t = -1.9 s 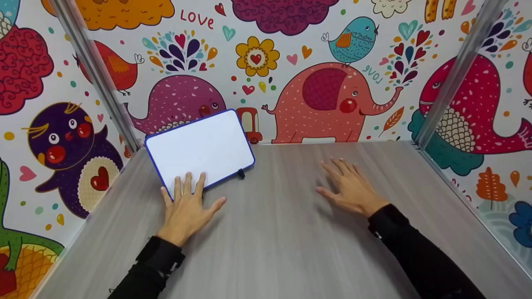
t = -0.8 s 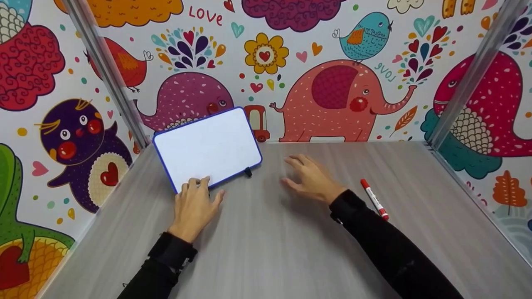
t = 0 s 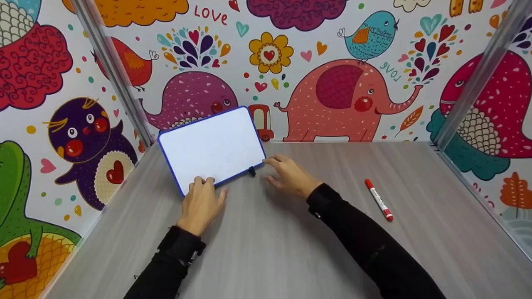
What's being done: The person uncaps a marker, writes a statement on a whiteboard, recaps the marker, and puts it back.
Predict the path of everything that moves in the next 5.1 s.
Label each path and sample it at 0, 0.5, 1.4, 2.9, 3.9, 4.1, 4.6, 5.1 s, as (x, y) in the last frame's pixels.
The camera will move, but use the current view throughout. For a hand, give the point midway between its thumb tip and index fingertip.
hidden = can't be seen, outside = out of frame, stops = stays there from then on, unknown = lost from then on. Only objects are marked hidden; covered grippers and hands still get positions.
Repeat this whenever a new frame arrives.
blue-framed whiteboard: (213, 149) (213, 149) (212, 149) (223, 153) (236, 156) (239, 156) (247, 158) (253, 159)
left hand: (219, 190) (217, 190) (216, 192) (212, 194) (223, 197) (225, 198) (232, 199) (238, 201)
right hand: (263, 175) (250, 175) (246, 176) (255, 180) (267, 186) (270, 188) (278, 189) (282, 192)

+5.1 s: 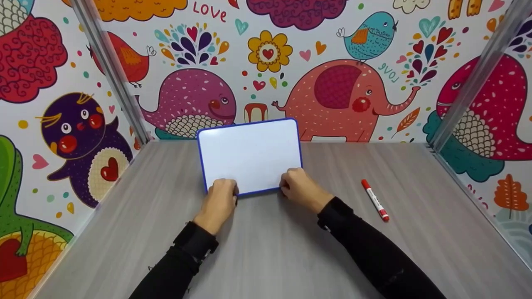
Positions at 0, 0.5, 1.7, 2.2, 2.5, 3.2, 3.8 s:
blue-framed whiteboard: (250, 158) (257, 158) (273, 162) (278, 164) (280, 166) (284, 170) (285, 173)
left hand: (234, 200) (240, 201) (253, 203) (256, 206) (258, 207) (259, 210) (261, 214)
right hand: (279, 191) (286, 193) (300, 200) (306, 203) (307, 205) (311, 211) (314, 214)

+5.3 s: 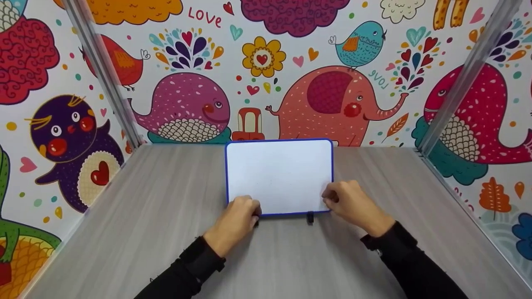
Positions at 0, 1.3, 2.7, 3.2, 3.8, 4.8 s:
red and white marker: (369, 206) (369, 206) (367, 203) (364, 199) (358, 192) (348, 182)
red marker cap: hidden hidden (356, 186) (353, 181) (347, 174) (336, 165)
right hand: (322, 204) (353, 197) (363, 202) (356, 199) (352, 194) (343, 185)

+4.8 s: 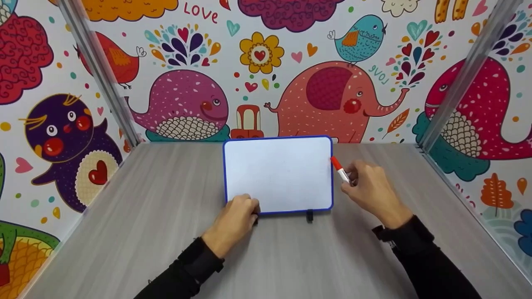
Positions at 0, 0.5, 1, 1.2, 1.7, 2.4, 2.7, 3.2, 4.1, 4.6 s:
red and white marker: (347, 180) (336, 182) (327, 190) (324, 193) (316, 198) (306, 207) (302, 210) (299, 213) (300, 210) (300, 208)
red marker cap: (336, 163) (323, 168) (311, 177) (307, 180) (299, 189) (286, 202) (281, 208) (278, 212) stops
left hand: (254, 219) (256, 219) (256, 217) (258, 215) (263, 210) (274, 208) (280, 212) (281, 219) (280, 215) (280, 214)
right hand: (343, 183) (332, 188) (321, 195) (317, 198) (312, 203) (300, 213) (296, 216) (292, 219) (291, 216) (292, 214)

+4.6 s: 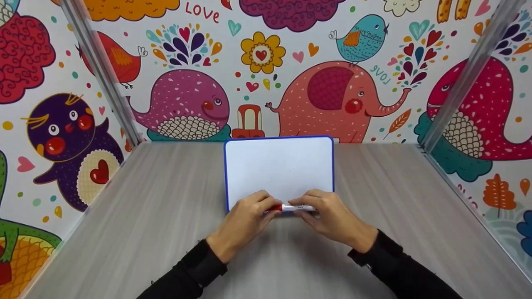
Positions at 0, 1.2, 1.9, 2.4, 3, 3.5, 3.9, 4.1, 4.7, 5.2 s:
red and white marker: (301, 208) (304, 200) (306, 197) (306, 197) (307, 195) (310, 195) (337, 178) (351, 170) (354, 163) (353, 164)
red marker cap: (277, 208) (276, 203) (277, 202) (276, 202) (277, 200) (279, 201) (280, 201) (251, 189) (233, 174) (212, 168)
left hand: (281, 214) (280, 210) (283, 209) (282, 208) (282, 205) (283, 206) (281, 206) (259, 195) (235, 180) (214, 173)
right hand: (293, 214) (298, 206) (295, 204) (294, 205) (296, 203) (299, 202) unknown

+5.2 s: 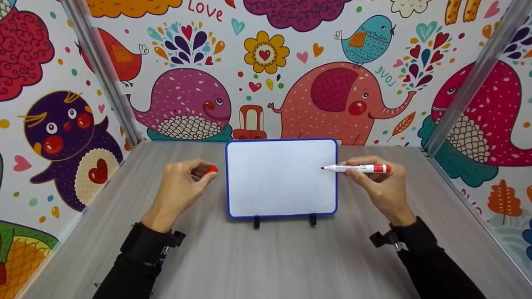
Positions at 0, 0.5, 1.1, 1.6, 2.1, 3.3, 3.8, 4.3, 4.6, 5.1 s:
red and white marker: (358, 168) (355, 169) (352, 171) (351, 172) (350, 173) (337, 177) (325, 172) (307, 170) (296, 170) (271, 171)
red marker cap: (213, 169) (196, 174) (187, 189) (187, 195) (187, 196) hidden hidden hidden hidden hidden
left hand: (215, 175) (198, 178) (189, 194) (186, 202) (185, 201) (217, 176) (227, 169) (227, 173) stops
right hand: (348, 172) (346, 173) (344, 174) (342, 176) (340, 177) (326, 182) (315, 177) (297, 174) (284, 174) (261, 174)

